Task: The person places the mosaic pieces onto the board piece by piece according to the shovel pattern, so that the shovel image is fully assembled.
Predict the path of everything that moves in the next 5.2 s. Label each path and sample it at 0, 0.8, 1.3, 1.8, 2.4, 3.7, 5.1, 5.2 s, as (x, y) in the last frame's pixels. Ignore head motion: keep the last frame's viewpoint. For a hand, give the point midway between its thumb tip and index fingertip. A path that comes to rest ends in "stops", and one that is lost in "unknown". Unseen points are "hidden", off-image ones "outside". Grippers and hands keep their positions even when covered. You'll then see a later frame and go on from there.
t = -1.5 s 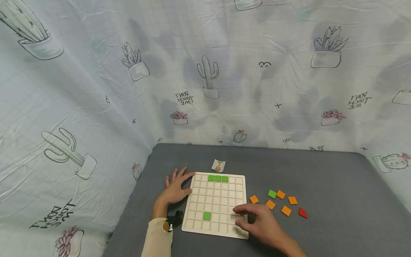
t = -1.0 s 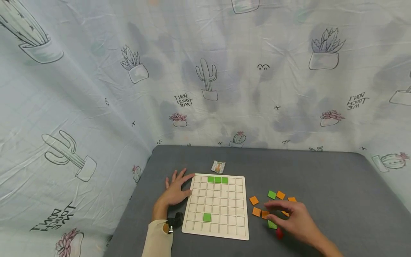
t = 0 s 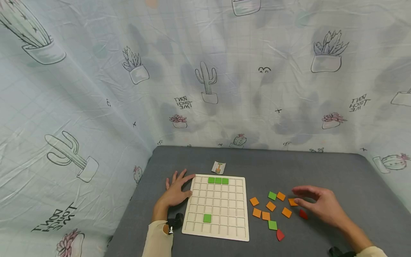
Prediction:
orange square tile: (293, 202) (293, 202) (292, 201) (291, 196) (271, 188) (228, 182) (218, 187) (218, 187)
right hand: (293, 198) (291, 202) (291, 203) (291, 199) (271, 190) (227, 183) (215, 188) (215, 188)

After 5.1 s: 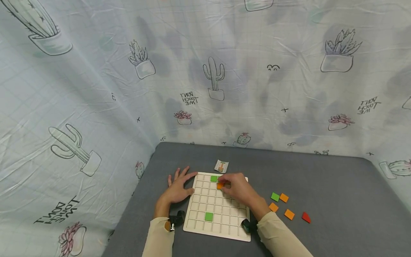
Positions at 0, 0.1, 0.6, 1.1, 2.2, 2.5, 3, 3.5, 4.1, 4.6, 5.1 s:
right hand: (217, 187) (217, 187) (217, 186) (217, 186) (247, 203) (264, 210) (283, 215) (289, 216) (290, 217) (290, 217) (289, 211)

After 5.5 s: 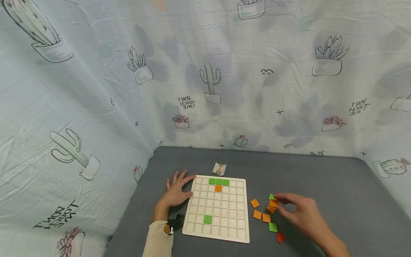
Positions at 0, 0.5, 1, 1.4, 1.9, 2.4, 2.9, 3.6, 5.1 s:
orange square tile: (274, 203) (256, 193) (242, 187) (232, 184) (224, 188) (219, 193) stops
right hand: (275, 205) (256, 196) (242, 188) (231, 186) (223, 189) (217, 193) (215, 195) (215, 196) (240, 194)

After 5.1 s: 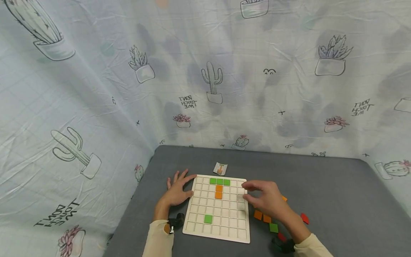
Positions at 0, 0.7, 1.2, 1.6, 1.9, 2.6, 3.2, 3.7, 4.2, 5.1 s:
orange square tile: (284, 198) (284, 198) (284, 198) (284, 198) (282, 199) (283, 199) (281, 194) (269, 188) (252, 186) (229, 195)
right hand: (241, 194) (272, 191) (283, 195) (284, 198) (283, 199) (283, 201) (282, 195) (269, 189) (252, 187) (228, 196)

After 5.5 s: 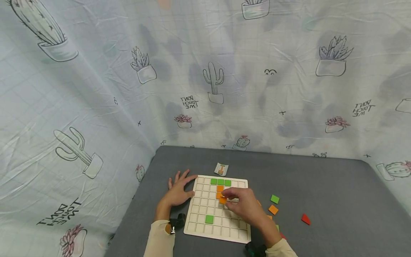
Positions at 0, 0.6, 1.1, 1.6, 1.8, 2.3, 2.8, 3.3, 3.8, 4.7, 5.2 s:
right hand: (222, 201) (218, 204) (217, 204) (216, 204) (218, 203) (219, 204) (229, 205) (255, 209) (275, 211) (276, 206) (273, 211)

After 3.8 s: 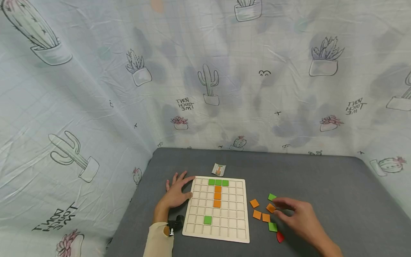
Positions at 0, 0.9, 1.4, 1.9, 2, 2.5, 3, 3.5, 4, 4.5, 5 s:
orange square tile: (270, 208) (270, 208) (270, 208) (271, 208) (271, 208) (271, 205) (258, 198) (241, 197) (229, 201) (220, 208) (218, 212)
right hand: (272, 210) (273, 205) (271, 210) (270, 210) (270, 211) (271, 207) (258, 200) (242, 199) (229, 203) (219, 209) (216, 213)

